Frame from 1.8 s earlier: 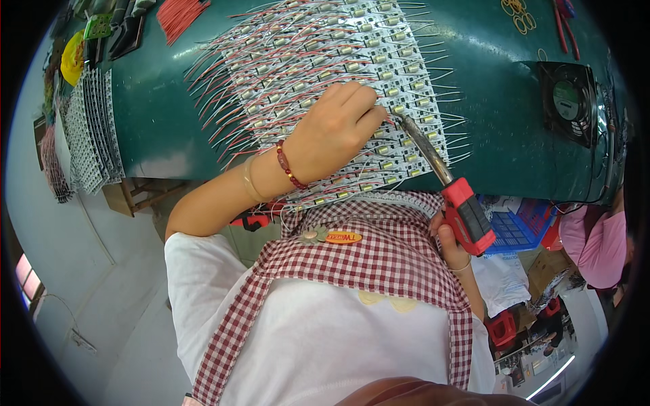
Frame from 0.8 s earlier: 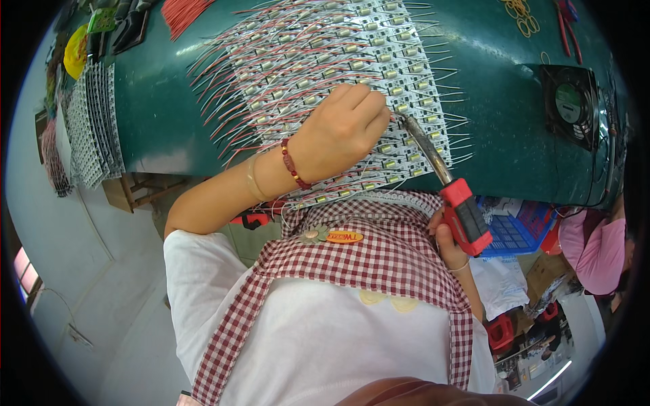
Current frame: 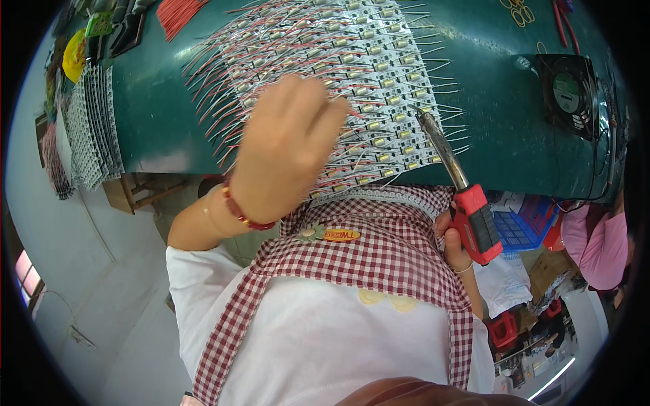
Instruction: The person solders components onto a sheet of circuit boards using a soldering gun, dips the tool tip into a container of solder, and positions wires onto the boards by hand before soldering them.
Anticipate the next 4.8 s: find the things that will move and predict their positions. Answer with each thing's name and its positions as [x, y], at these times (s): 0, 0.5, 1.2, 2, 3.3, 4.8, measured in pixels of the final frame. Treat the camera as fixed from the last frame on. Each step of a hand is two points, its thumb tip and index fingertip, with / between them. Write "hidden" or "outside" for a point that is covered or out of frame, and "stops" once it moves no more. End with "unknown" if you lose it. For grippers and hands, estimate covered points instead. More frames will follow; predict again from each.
red and black soldering gun: [470, 206] [455, 207] [455, 205] [456, 215] [455, 211] [457, 219]
small bunch of thin red wires: [387, 119] [387, 125] [386, 125] [388, 136] [385, 127] [386, 135]
left hand: [332, 129]/[345, 110] [365, 132]/[378, 120] [364, 133]/[378, 121] [370, 142]/[379, 132] [368, 137]/[376, 126] [367, 146]/[383, 136]
right hand: [437, 227]/[438, 224] [427, 230]/[431, 230] [427, 230]/[431, 230] [429, 236]/[431, 236] [425, 228]/[430, 230] [430, 242]/[432, 240]

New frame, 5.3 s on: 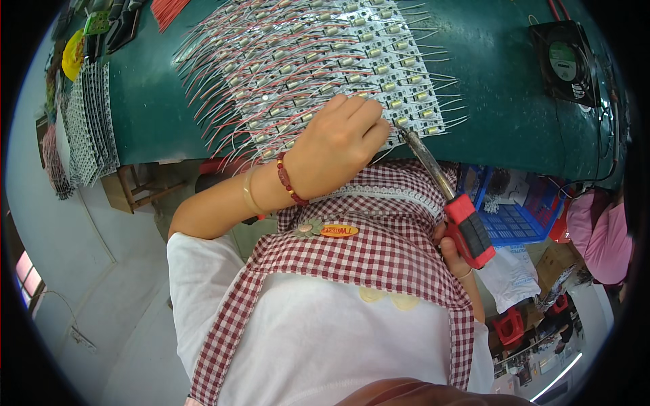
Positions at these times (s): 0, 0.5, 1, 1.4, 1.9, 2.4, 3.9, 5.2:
red and black soldering gun: [461, 214] [459, 213] [467, 215] [468, 214] [461, 207] [470, 212] [465, 218] [538, 172]
left hand: [372, 139]/[387, 127] [371, 136]/[385, 127] [373, 134]/[381, 126] [372, 132]/[377, 124] [372, 130]/[382, 121] [371, 135]/[383, 124] [380, 143]/[385, 133] outside
right hand: [435, 239]/[435, 237] [433, 237]/[435, 238] [436, 238]/[438, 236] [438, 238]/[440, 236] [431, 230]/[435, 229] [438, 236]/[440, 231] [439, 241]/[441, 236] [521, 213]/[508, 171]

